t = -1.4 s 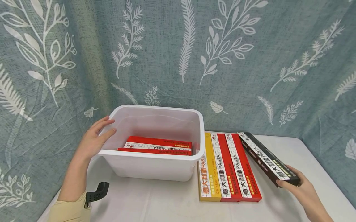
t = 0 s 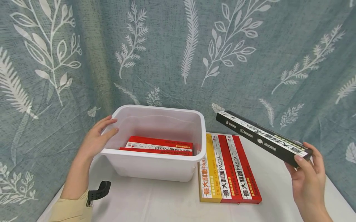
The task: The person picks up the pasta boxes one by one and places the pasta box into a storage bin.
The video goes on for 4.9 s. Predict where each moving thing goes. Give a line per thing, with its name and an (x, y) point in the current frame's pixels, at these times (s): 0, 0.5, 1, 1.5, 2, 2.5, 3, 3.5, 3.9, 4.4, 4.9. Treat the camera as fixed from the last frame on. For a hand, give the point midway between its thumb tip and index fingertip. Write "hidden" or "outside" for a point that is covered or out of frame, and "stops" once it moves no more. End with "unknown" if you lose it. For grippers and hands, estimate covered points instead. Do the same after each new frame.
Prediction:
black pasta box: (261, 138) (236, 127) (203, 127) (187, 130) (170, 131) (162, 132) (159, 141) stops
right hand: (288, 147) (265, 134) (232, 127) (208, 124) (181, 121) (173, 119) (192, 119) (216, 137) (230, 157) (238, 172) (238, 182)

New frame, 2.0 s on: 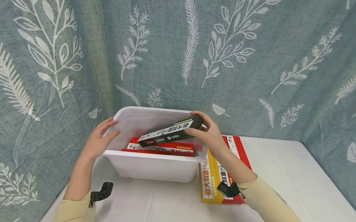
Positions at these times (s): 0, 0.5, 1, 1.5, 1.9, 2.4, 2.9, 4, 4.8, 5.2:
black pasta box: (171, 131) (163, 133) (160, 142) stops
red pasta box: (239, 152) (239, 152) (239, 152) (239, 152) (239, 152) (239, 152) (243, 165) (243, 162) (246, 159) (245, 160)
right hand: (182, 121) (174, 119) (192, 119) (217, 137) (231, 157) (239, 172) (239, 182) (239, 183) stops

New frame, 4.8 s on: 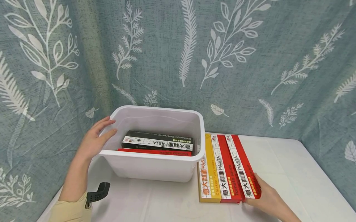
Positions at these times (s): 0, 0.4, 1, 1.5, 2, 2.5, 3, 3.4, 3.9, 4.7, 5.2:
red pasta box: (242, 165) (242, 166) (249, 165) (252, 162) (256, 158) (253, 145) (230, 134) (204, 132) (179, 141) (167, 144) (151, 151)
right hand: (239, 183) (239, 183) (249, 175) (261, 167) (267, 163) (267, 153) (251, 143) (228, 138) (205, 133) (184, 130) (178, 136)

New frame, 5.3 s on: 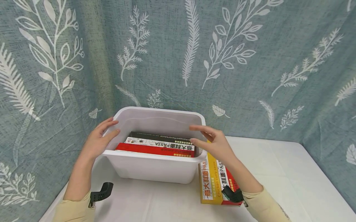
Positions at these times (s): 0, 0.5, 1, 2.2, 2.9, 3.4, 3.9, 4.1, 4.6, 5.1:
red pasta box: (225, 175) (225, 175) (225, 175) (226, 166) (227, 164) (227, 164) (228, 163) (230, 161) (236, 157) (239, 152)
right hand: (183, 133) (195, 137) (217, 149) (218, 177) (220, 179) (222, 180) (223, 180) (226, 178) (234, 171) (241, 162)

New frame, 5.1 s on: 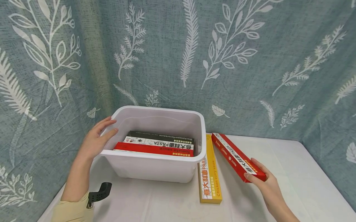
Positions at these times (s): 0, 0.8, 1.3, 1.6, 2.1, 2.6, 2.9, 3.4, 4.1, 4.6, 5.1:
red pasta box: (237, 157) (244, 154) (244, 144) (240, 141) (217, 142) (191, 139) (179, 136) (170, 132) (162, 130) (162, 130) (159, 137)
right hand: (240, 163) (253, 157) (257, 152) (255, 150) (237, 142) (206, 135) (192, 129) (181, 123) (180, 120) (182, 122) (187, 122)

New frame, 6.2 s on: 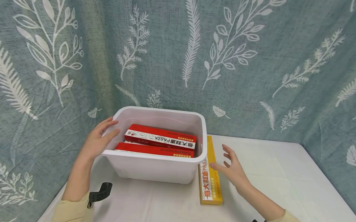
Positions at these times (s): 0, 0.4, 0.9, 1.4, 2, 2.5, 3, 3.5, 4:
yellow pasta box: (209, 169) (209, 169) (209, 169) (209, 169) (210, 169) (212, 167) (216, 165) (222, 162) (226, 160)
right hand: (208, 152) (205, 164) (203, 176) (202, 180) (202, 181) (206, 179) (212, 176) (219, 170) (225, 163)

